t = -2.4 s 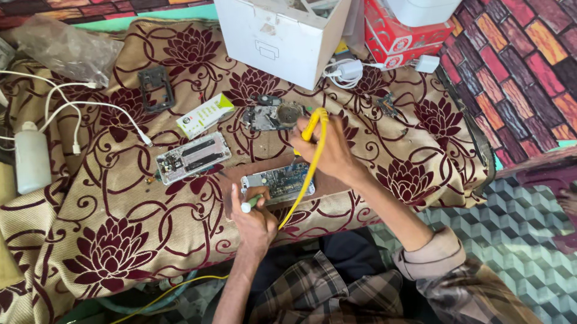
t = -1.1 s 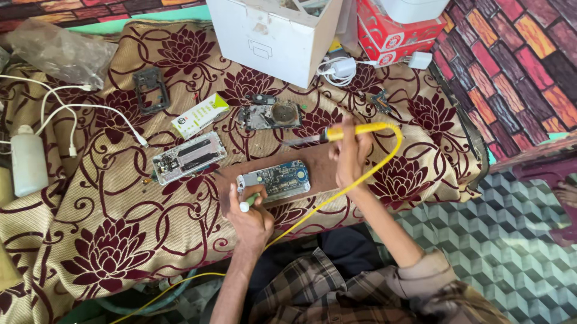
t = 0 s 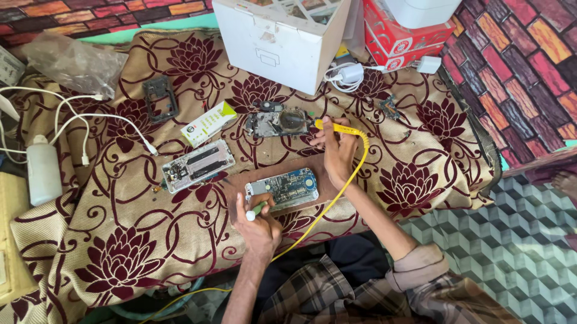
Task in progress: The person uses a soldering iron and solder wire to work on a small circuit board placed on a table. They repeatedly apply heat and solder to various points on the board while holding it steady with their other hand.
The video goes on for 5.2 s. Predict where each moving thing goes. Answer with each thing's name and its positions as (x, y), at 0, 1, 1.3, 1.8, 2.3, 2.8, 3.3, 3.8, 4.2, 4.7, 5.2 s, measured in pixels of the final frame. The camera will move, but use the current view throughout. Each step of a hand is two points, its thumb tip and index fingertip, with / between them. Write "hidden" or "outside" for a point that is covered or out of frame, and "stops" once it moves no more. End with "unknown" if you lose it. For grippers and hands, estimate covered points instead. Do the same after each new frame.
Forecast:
yellow soldering iron: (328, 126) (352, 181) (349, 184) (334, 175) (306, 138) (307, 153) (304, 152) (314, 142) (322, 146) (322, 159) (353, 175)
left hand: (261, 206)/(247, 195) (262, 205)/(250, 190) (264, 203)/(258, 193) (264, 203)/(247, 187) (266, 204)/(248, 188) (265, 204)/(254, 189) (267, 204)/(251, 190) (269, 205)/(252, 188) (266, 203)/(260, 191) (267, 202)/(254, 186) (262, 204)/(258, 190)
right hand: (325, 122)/(321, 128) (360, 178)/(353, 178) (359, 178)/(353, 179) (321, 169)/(332, 177) (288, 141)/(306, 144) (288, 158)/(307, 160) (292, 147)/(304, 154) (293, 146)/(309, 148) (303, 148)/(319, 157) (302, 155)/(318, 166) (360, 162)/(348, 176)

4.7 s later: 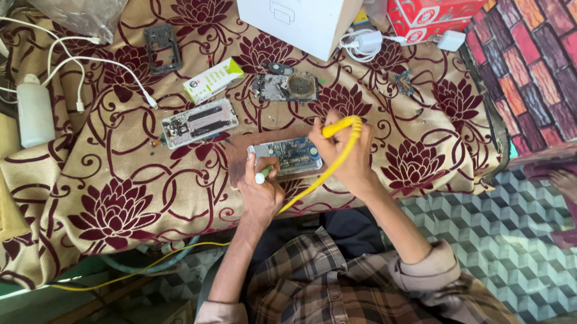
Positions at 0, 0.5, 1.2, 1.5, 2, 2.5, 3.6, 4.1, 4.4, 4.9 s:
yellow soldering iron: (334, 129) (363, 149) (355, 160) (359, 161) (357, 163) (351, 168) (328, 120) (344, 139) (363, 126) (338, 97)
green screwdriver with white cap: (264, 173) (261, 173) (261, 172) (257, 175) (260, 172) (264, 175) (262, 176) (260, 179) stops
left hand: (269, 170)/(257, 152) (264, 172)/(261, 156) (265, 171)/(253, 157) (264, 170)/(249, 157) (264, 172)/(245, 155) (267, 171)/(250, 154) (264, 175)/(247, 158) (262, 177)/(259, 159) (260, 178)/(252, 163) (262, 177)/(247, 160)
right hand: (313, 122)/(328, 135) (372, 136)/(358, 151) (367, 155)/(360, 158) (374, 154)/(365, 158) (369, 157)/(365, 159) (357, 163)/(357, 165) (311, 120)/(330, 126) (335, 124)/(345, 141) (374, 115)/(365, 123) (336, 89)/(333, 98)

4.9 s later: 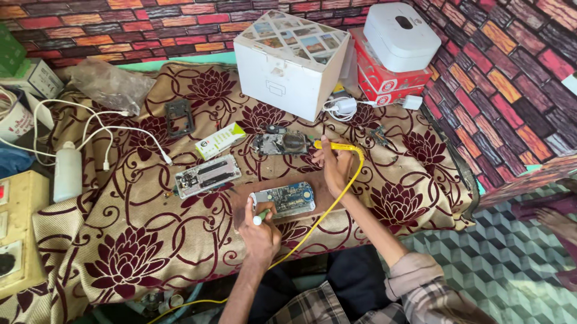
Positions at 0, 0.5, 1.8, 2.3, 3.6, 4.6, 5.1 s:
yellow soldering iron: (326, 145) (334, 141) (345, 198) (341, 200) (304, 169) (306, 169) (303, 179)
right hand: (324, 139)/(322, 146) (333, 139)/(329, 139) (355, 194)/(349, 194) (345, 191)/(345, 196) (294, 164)/(302, 166) (297, 166)/(303, 167) (293, 172)/(300, 176)

